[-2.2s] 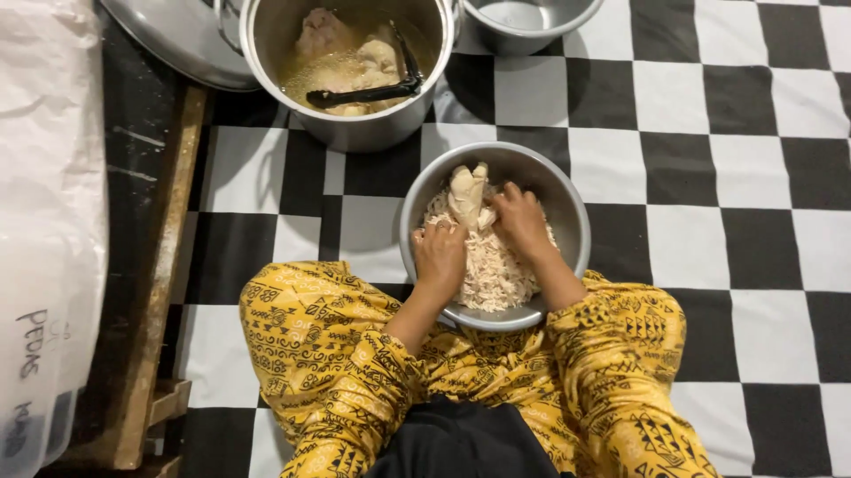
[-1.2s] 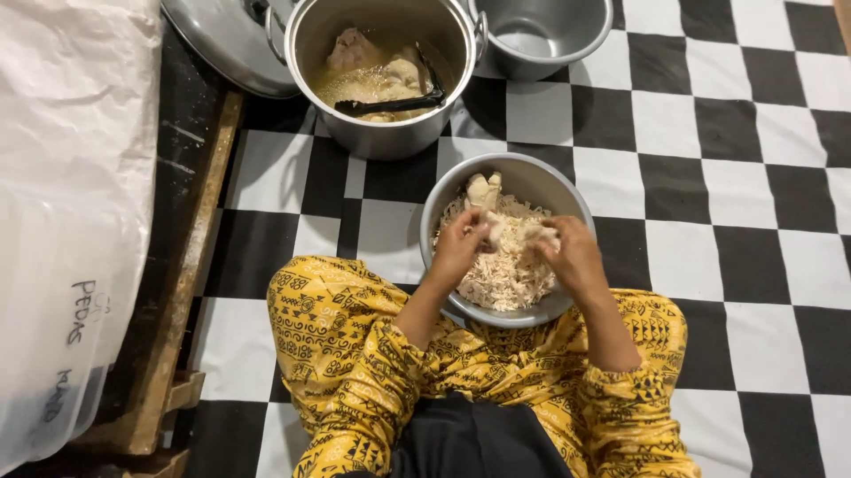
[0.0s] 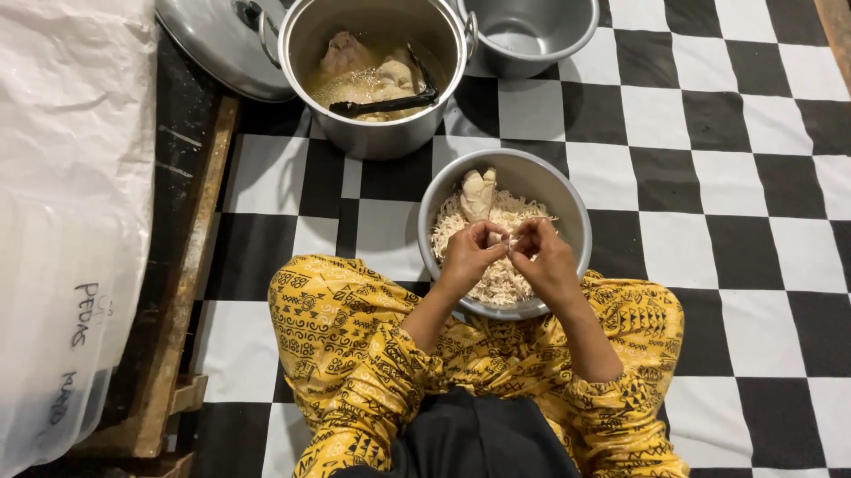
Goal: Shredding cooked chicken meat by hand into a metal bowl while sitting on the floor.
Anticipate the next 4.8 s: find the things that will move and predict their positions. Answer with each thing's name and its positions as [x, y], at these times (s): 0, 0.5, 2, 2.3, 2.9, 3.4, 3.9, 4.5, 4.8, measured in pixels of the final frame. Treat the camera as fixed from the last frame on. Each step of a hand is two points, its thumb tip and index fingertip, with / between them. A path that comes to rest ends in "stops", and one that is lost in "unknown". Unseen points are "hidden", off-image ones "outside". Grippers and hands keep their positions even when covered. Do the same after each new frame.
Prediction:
left hand: [506, 250]/[505, 235] [506, 240]/[508, 227] [503, 253]/[488, 198] [505, 255]/[491, 205] [508, 256]/[502, 211] [500, 250]/[498, 210] [500, 246]/[484, 203] stops
right hand: [509, 254]/[519, 237] [532, 240]/[529, 232] [533, 239]/[528, 229] [510, 255]/[521, 238] [517, 254]/[516, 240] [531, 243]/[527, 236] [534, 245]/[528, 240] [515, 256]/[518, 242] [531, 250]/[526, 238]

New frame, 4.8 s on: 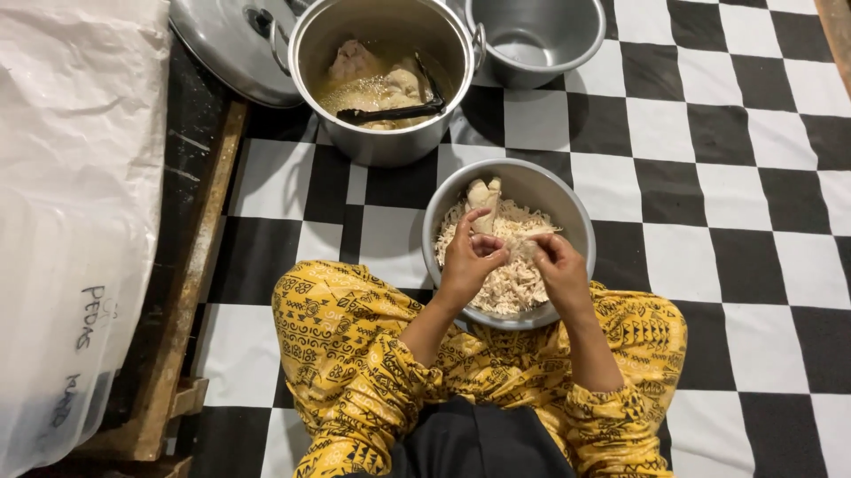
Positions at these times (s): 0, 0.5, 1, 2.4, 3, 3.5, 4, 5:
piece of cooked chicken meat: [521, 242] [520, 249] [516, 251] [516, 253] [571, 229] [530, 266] [520, 260] [525, 256]
left hand: [507, 256]/[488, 209] [512, 256]/[489, 209] [511, 258]/[489, 208] [509, 260]/[500, 217] [510, 262]/[502, 254] [494, 269]/[497, 259] [518, 268]/[514, 260] [512, 264]/[509, 229]
right hand: [534, 257]/[529, 246] [520, 266]/[522, 256] [517, 272]/[519, 263] [520, 261]/[520, 249] [570, 229]/[580, 215] [527, 286]/[529, 276] [524, 273]/[524, 253] [528, 261]/[526, 252]

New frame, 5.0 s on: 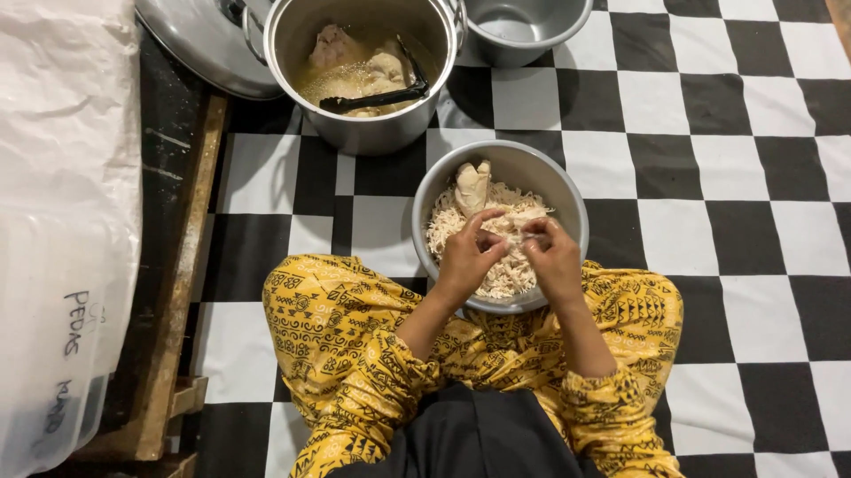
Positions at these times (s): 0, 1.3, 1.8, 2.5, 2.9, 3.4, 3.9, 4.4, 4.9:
left hand: [507, 248]/[503, 211] [510, 247]/[515, 226] [503, 250]/[494, 204] [511, 254]/[497, 205] [503, 251]/[486, 201] [504, 250]/[490, 206] [504, 246]/[493, 211] [505, 248]/[493, 205] [502, 246]/[488, 202]

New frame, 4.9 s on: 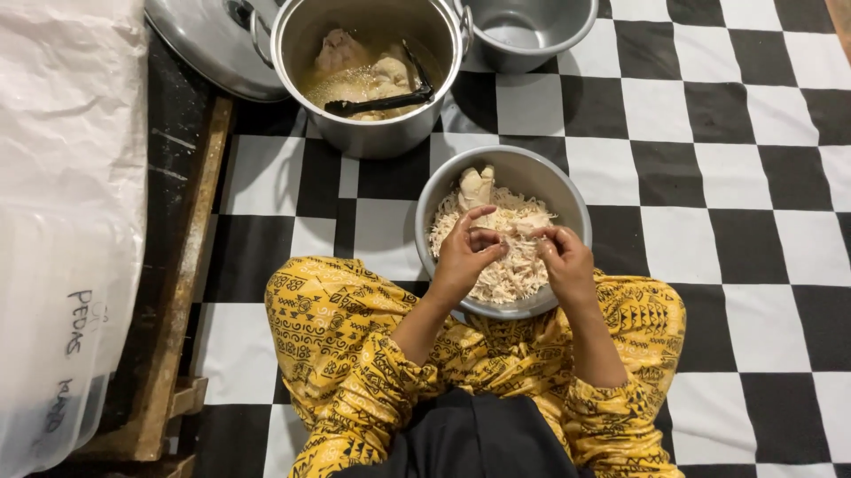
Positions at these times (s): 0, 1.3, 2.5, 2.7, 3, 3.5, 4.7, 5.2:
piece of cooked chicken meat: [527, 240] [523, 243] [514, 241] [516, 243] [565, 230] [540, 247] [519, 233] [524, 246]
left hand: [506, 251]/[492, 207] [508, 252]/[490, 204] [513, 244]/[490, 204] [508, 248]/[497, 207] [514, 275]/[520, 272] [518, 256]/[518, 252] [512, 249]/[504, 233] [506, 247]/[503, 240]
right hand: [540, 251]/[533, 244] [533, 251]/[524, 246] [513, 254]/[518, 248] [510, 247]/[521, 243] [560, 232]/[563, 228] [549, 263]/[543, 254] [510, 256]/[512, 229] [514, 251]/[518, 241]

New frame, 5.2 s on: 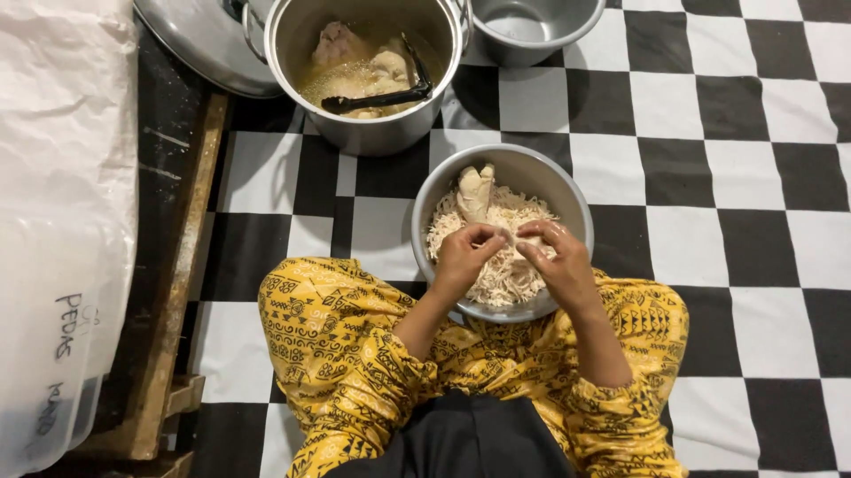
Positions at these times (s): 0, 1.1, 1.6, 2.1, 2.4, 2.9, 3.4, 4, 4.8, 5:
piece of cooked chicken meat: [524, 243] [526, 243] [516, 247] [527, 242] [516, 240] [522, 244] [545, 239] [521, 216] [506, 228] [522, 229]
left hand: [506, 243]/[503, 236] [515, 249]/[509, 244] [514, 254]/[511, 249] [515, 249]/[514, 237] [511, 249]/[510, 231] [510, 248]/[507, 240] [474, 233]/[480, 226] [503, 227]/[505, 210] [506, 234]/[505, 222] [487, 217]/[482, 211]
right hand: [515, 248]/[518, 238] [535, 247]/[530, 241] [518, 256]/[520, 249] [541, 237]/[546, 225] [511, 250]/[521, 239] [531, 250]/[525, 242] [571, 234]/[578, 223] [543, 233]/[542, 231] [504, 252]/[511, 217] [528, 242]/[533, 210]

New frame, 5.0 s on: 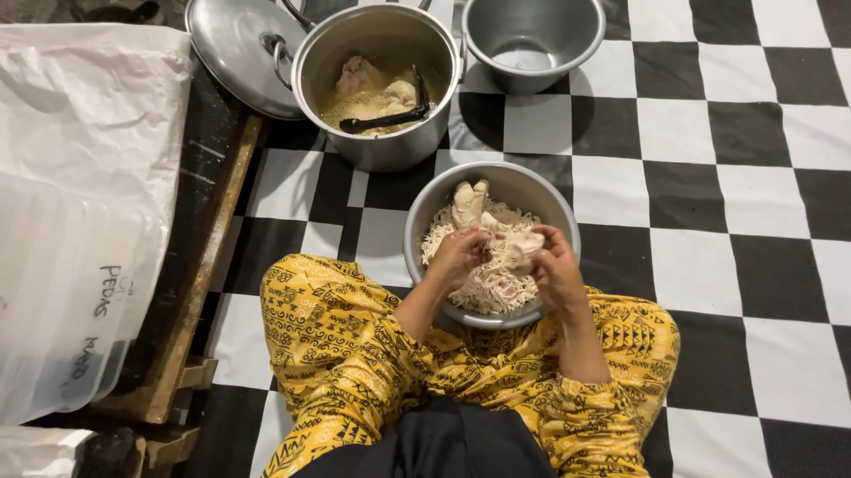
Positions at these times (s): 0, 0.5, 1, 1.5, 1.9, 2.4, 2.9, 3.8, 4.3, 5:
piece of cooked chicken meat: [524, 246] [509, 247] [516, 254] [523, 257] [526, 257] [543, 247] [515, 251] [510, 261] [510, 260] [532, 255]
left hand: [489, 234]/[486, 228] [499, 256]/[497, 248] [501, 261]/[500, 255] [500, 259]/[496, 252] [492, 244]/[490, 242] [505, 253]/[494, 240] [496, 259]/[492, 258] stops
right hand: [529, 258]/[535, 228] [509, 259]/[508, 237] [510, 258]/[508, 241] [522, 261]/[516, 249] [518, 256]/[517, 237] [554, 234]/[555, 224] [522, 256]/[519, 236] [502, 266]/[507, 254] [500, 264]/[501, 252] [524, 257]/[517, 252]

